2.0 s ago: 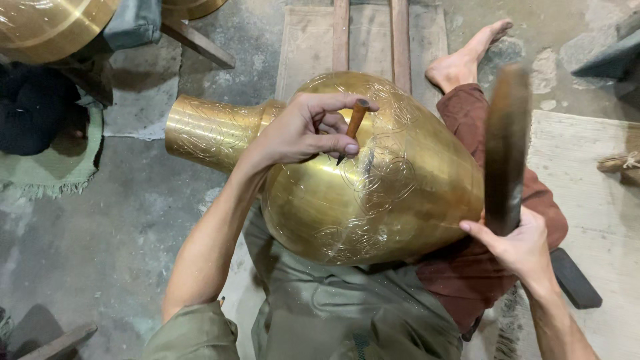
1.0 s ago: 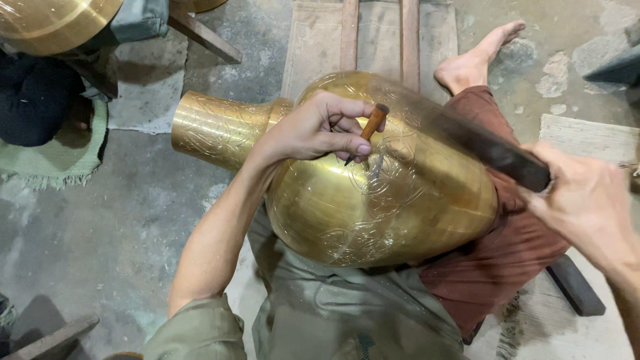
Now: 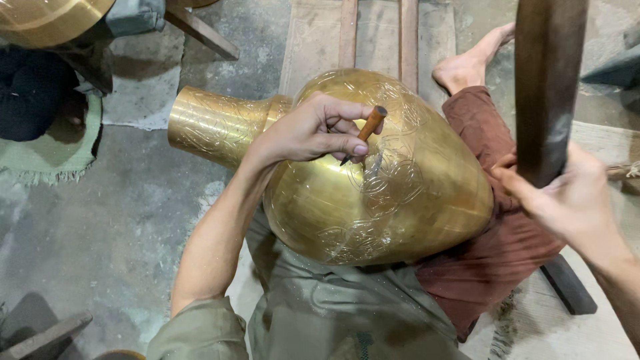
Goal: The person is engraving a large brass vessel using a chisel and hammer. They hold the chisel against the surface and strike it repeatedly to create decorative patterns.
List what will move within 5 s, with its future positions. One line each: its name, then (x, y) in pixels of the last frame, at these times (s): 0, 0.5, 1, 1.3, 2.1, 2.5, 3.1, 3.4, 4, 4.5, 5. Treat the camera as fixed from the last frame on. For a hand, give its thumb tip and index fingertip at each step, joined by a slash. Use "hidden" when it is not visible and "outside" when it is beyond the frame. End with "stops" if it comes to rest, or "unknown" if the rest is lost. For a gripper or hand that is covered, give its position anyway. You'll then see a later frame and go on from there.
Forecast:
small orange-brown metal chisel: (368, 130) (369, 129) (371, 131) (364, 132) (358, 134) (355, 134) (352, 137) (351, 137) (350, 138) (344, 143) (344, 142)
dark wooden striking stick: (548, 90) (513, 111) (472, 129) (470, 123) (442, 125) (473, 102) (462, 104) (457, 104) (458, 101) (429, 120) (517, 63)
left hand: (364, 148)/(385, 120) (367, 147)/(386, 118) (369, 152)/(389, 120) (365, 151)/(384, 121) (359, 153)/(375, 119) (356, 154)/(371, 117) (354, 156)/(368, 123) (355, 156)/(368, 122) (355, 156)/(365, 122) (349, 160)/(357, 124) (347, 160)/(352, 122)
right hand: (504, 175)/(518, 148) (511, 163)/(518, 140) (527, 173)/(523, 139) (524, 171)/(524, 133) (507, 164)/(504, 133) (513, 152)/(520, 128) (501, 146)/(505, 118) (511, 149)/(507, 114) (515, 150)/(513, 120) (528, 153)/(512, 119) (498, 141)/(495, 84)

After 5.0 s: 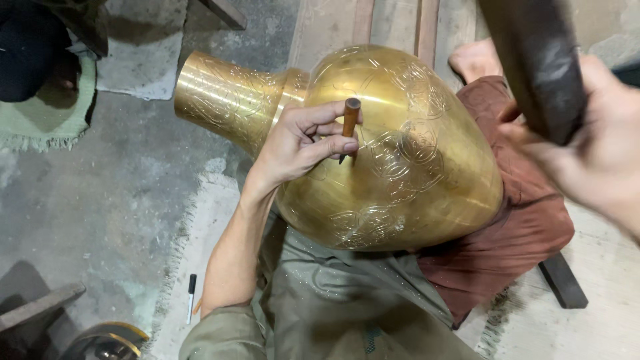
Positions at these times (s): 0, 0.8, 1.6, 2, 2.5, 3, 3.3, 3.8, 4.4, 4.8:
small orange-brown metal chisel: (349, 126) (340, 132) (340, 134) (336, 139) (335, 139) (333, 142) (332, 142) (332, 146) (329, 150) (327, 150)
dark wooden striking stick: (535, 55) (427, 93) (485, 87) (400, 109) (497, 54) (399, 83) (400, 79) (384, 113) (377, 115) (380, 86)
left hand: (351, 144)/(359, 106) (344, 149)/(351, 113) (343, 154)/(350, 120) (342, 157)/(343, 140) (339, 156)/(344, 124) (338, 157)/(342, 131) (340, 158)/(343, 131) (339, 159)/(340, 133) (337, 162)/(338, 135) (336, 164)/(336, 137)
right hand: (506, 135)/(510, 76) (506, 123)/(488, 81) (494, 139)/(484, 93) (491, 136)/(478, 100) (483, 114)/(491, 76) (486, 135)/(483, 87) (480, 123)/(467, 64) (480, 117)/(463, 80) (468, 116)/(457, 68) (478, 112)/(466, 72)

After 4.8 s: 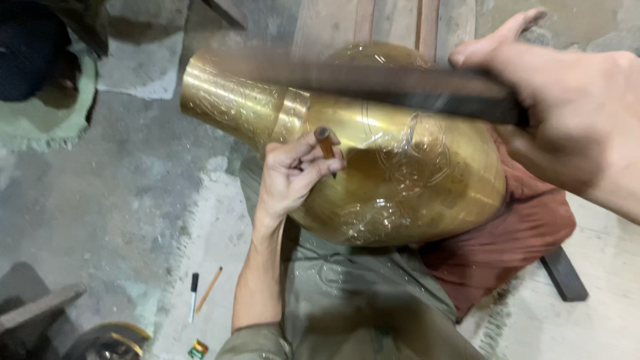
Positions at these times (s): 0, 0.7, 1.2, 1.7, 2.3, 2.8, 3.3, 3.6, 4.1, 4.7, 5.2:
small orange-brown metal chisel: (327, 149) (326, 152) (326, 153) (328, 156) (325, 159) (323, 162) (325, 167) (324, 170) (321, 171) (321, 179) (321, 181)
dark wooden striking stick: (380, 84) (442, 45) (377, 102) (370, 126) (357, 126) (322, 88) (354, 131) (351, 140) (286, 88) (272, 119) (293, 151)
left hand: (337, 163)/(336, 136) (334, 162)/(333, 134) (337, 162)/(335, 139) (336, 163)/(333, 139) (331, 166)/(329, 144) (333, 169)/(328, 151) (335, 171)/(331, 151) (333, 174)/(333, 160) (332, 178)/(327, 171) (334, 182)/(322, 173) (334, 184)/(323, 189)
right hand: (478, 109)/(466, 70) (470, 120)/(462, 45) (476, 107)/(454, 73) (485, 106)/(456, 70) (472, 113)/(449, 84) (456, 119)/(445, 86) (462, 105)/(448, 103) (446, 108)/(438, 104) (453, 112)/(434, 115) (439, 117)/(428, 118) (426, 131)/(410, 121)

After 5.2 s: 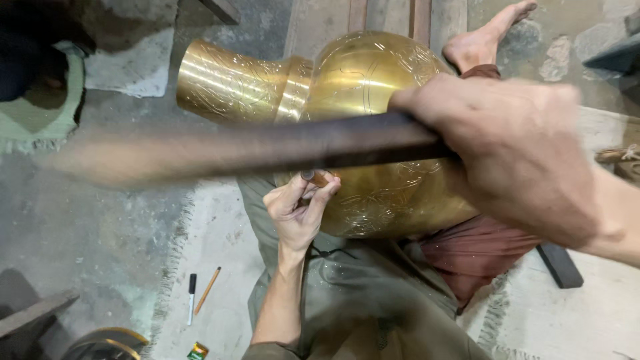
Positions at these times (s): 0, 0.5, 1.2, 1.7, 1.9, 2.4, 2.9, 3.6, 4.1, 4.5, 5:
small orange-brown metal chisel: (317, 178) (293, 186) (254, 198) (287, 160) (300, 145) (334, 105) (364, 110) (367, 117) (362, 116) (372, 122) (371, 124)
dark wooden striking stick: (290, 147) (333, 173) (441, 102) (477, 141) (474, 140) (485, 151) (456, 165) (513, 128) (554, 100) (537, 122) (497, 137)
left hand: (330, 181)/(319, 186) (334, 186)/(326, 180) (281, 196)/(273, 195) outside/(260, 339) outside/(265, 338) (348, 119)/(345, 80) (362, 128)/(381, 86) (363, 139)/(389, 102) (357, 136)/(377, 98) (366, 142)/(394, 106) (365, 146)/(393, 109)
right hand: (422, 124)/(406, 114) (402, 136)/(404, 121) (480, 157)/(489, 126) (440, 208)/(454, 197) (439, 209)/(453, 199) (436, 214)/(449, 211) (462, 207)/(483, 197) (503, 166)/(515, 153) (515, 172)/(538, 171) (514, 168)/(530, 160) (516, 172)/(535, 161)

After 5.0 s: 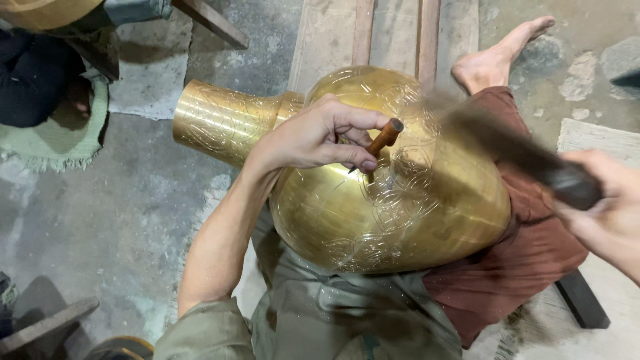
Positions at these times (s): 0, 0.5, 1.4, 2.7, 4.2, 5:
small orange-brown metal chisel: (380, 142) (380, 142) (374, 144) (375, 144) (371, 140) (361, 145)
dark wooden striking stick: (520, 152) (495, 150) (506, 151) (638, 101) (624, 77) (447, 118)
left hand: (374, 165)/(403, 127) (373, 163)/(401, 129) (370, 164)/(395, 130) (370, 159)/(394, 124) (361, 155)/(381, 120) (357, 161)/(372, 123)
right hand: (542, 190)/(563, 179) (543, 197)/(554, 176) (556, 182)/(573, 165) (579, 168)/(595, 168) (549, 151)/(573, 108) (536, 156)/(515, 120)

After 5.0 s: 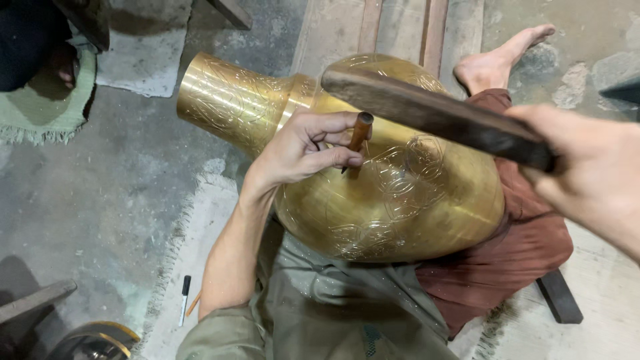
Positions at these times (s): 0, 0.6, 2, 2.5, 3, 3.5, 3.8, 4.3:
small orange-brown metal chisel: (357, 139) (355, 141) (351, 142) (351, 144) (349, 149) (337, 142) (338, 145) (342, 146)
dark wooden striking stick: (442, 118) (429, 116) (551, 76) (453, 116) (433, 129) (463, 119) (460, 119) (526, 93)
left hand: (352, 155)/(369, 118) (351, 154)/(367, 119) (347, 158)/(361, 126) (348, 155)/(353, 146) (349, 162)/(358, 141) (343, 158)/(347, 134) stops
right hand: (523, 160)/(506, 124) (510, 146)/(494, 111) (514, 145)/(534, 94) (518, 149)/(510, 104) (530, 157)/(519, 114) (560, 153)/(549, 122) (556, 152)/(551, 118) (525, 152)/(508, 102)

